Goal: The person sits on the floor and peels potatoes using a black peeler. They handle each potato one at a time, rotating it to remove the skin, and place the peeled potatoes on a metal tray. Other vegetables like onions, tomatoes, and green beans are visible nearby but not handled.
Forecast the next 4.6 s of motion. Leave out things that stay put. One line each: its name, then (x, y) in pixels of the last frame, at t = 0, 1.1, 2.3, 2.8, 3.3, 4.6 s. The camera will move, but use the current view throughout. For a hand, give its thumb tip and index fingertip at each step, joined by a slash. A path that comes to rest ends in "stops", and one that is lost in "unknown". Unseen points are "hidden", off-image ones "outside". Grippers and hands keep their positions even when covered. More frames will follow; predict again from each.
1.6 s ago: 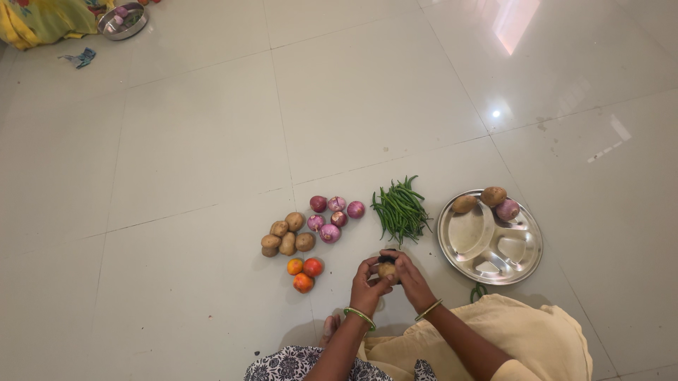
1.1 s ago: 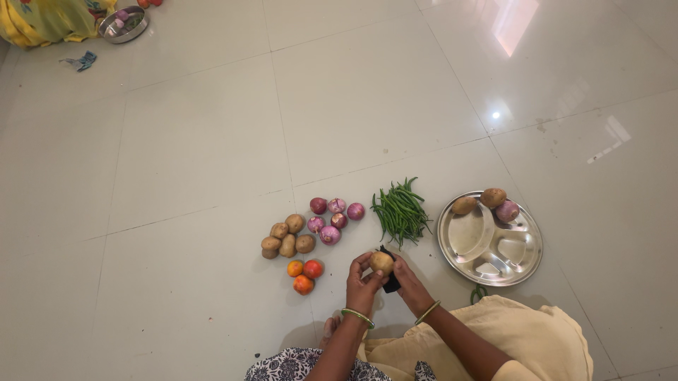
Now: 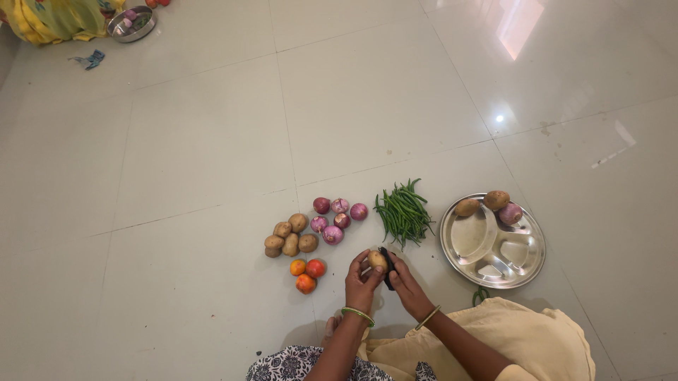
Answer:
brown potato: (377, 260) (377, 260) (387, 274) (381, 262) (389, 273) (389, 263)
left hand: (380, 268)/(370, 251) (380, 267)/(371, 250) (391, 279)/(381, 260) (383, 268)/(373, 254) (394, 279)/(384, 264) (390, 273)/(380, 255)
right hand: (392, 271)/(387, 252) (389, 274)/(387, 249) (389, 274)/(384, 253) (395, 268)/(388, 252) (393, 271)/(385, 253) (403, 261)/(389, 253)

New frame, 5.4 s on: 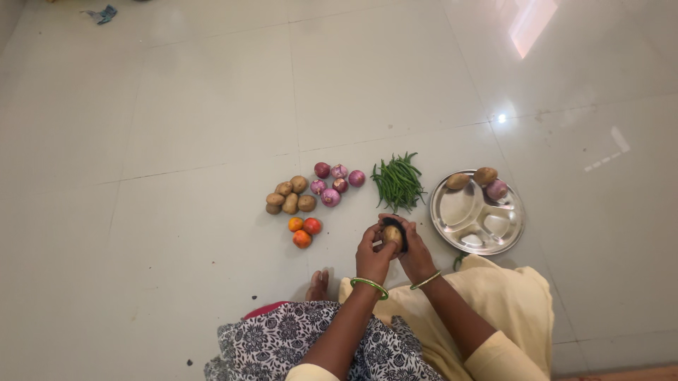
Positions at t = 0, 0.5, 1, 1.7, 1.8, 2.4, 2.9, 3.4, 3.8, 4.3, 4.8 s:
brown potato: (392, 236) (396, 228) (384, 237) (371, 226) (370, 230) (384, 230) (374, 233) (385, 228) (370, 223) (388, 239) (371, 224)
black peeler: (398, 230) (403, 240) (385, 223) (380, 227) (377, 229) (391, 239) (377, 224) (391, 240) (380, 228) (387, 225) (381, 227)
left hand: (394, 242)/(384, 224) (400, 233)/(389, 218) (387, 236)/(383, 223) (375, 231)/(368, 220) (375, 234)/(368, 222) (384, 232)/(379, 221) (380, 236)/(374, 223) (384, 232)/(380, 221) (374, 228)/(365, 217) (387, 241)/(385, 228) (375, 227)/(366, 216)
right hand: (414, 221)/(384, 216) (415, 227)/(397, 215) (390, 229)/(383, 216) (382, 237)/(380, 216) (379, 240)/(377, 218) (398, 224)/(384, 219) (380, 234)/(377, 216) (400, 224)/(385, 219) (381, 236)/(380, 215) (400, 221)/(381, 219) (383, 233)/(381, 217)

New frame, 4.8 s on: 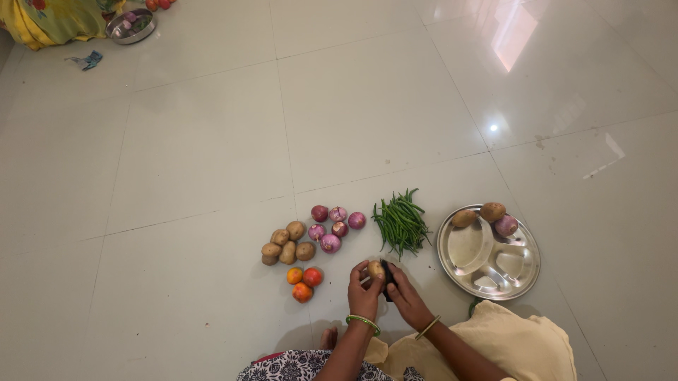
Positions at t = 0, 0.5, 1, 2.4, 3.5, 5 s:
brown potato: (376, 271) (395, 283) (375, 269) (387, 288) (397, 283) (381, 272)
left hand: (381, 276)/(370, 262) (395, 287)/(390, 272) (379, 275)/(367, 260) (394, 290)/(387, 276) (397, 288)/(392, 270) (383, 276)/(373, 263)
right hand: (390, 284)/(386, 263) (406, 269)/(387, 263) (392, 282)/(385, 264) (396, 276)/(382, 267) (409, 267)/(390, 261) (399, 279)/(396, 261)

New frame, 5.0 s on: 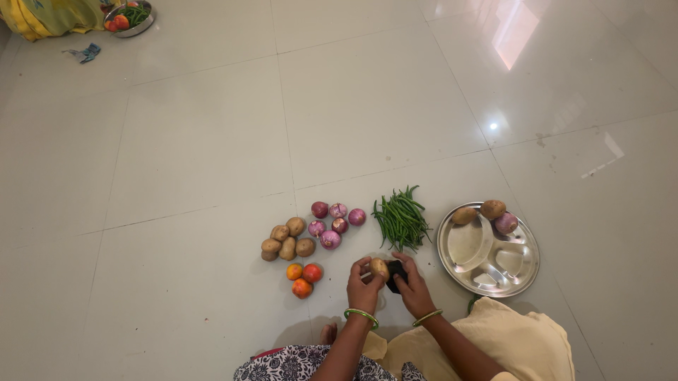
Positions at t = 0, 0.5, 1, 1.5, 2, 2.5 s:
brown potato: (379, 269) (392, 276) (385, 274) (381, 273) (386, 276) (376, 273)
left hand: (382, 273)/(371, 259) (392, 281)/(385, 265) (388, 279)/(379, 263) (390, 278)/(378, 264) (389, 283)/(382, 268) (379, 279)/(370, 265)

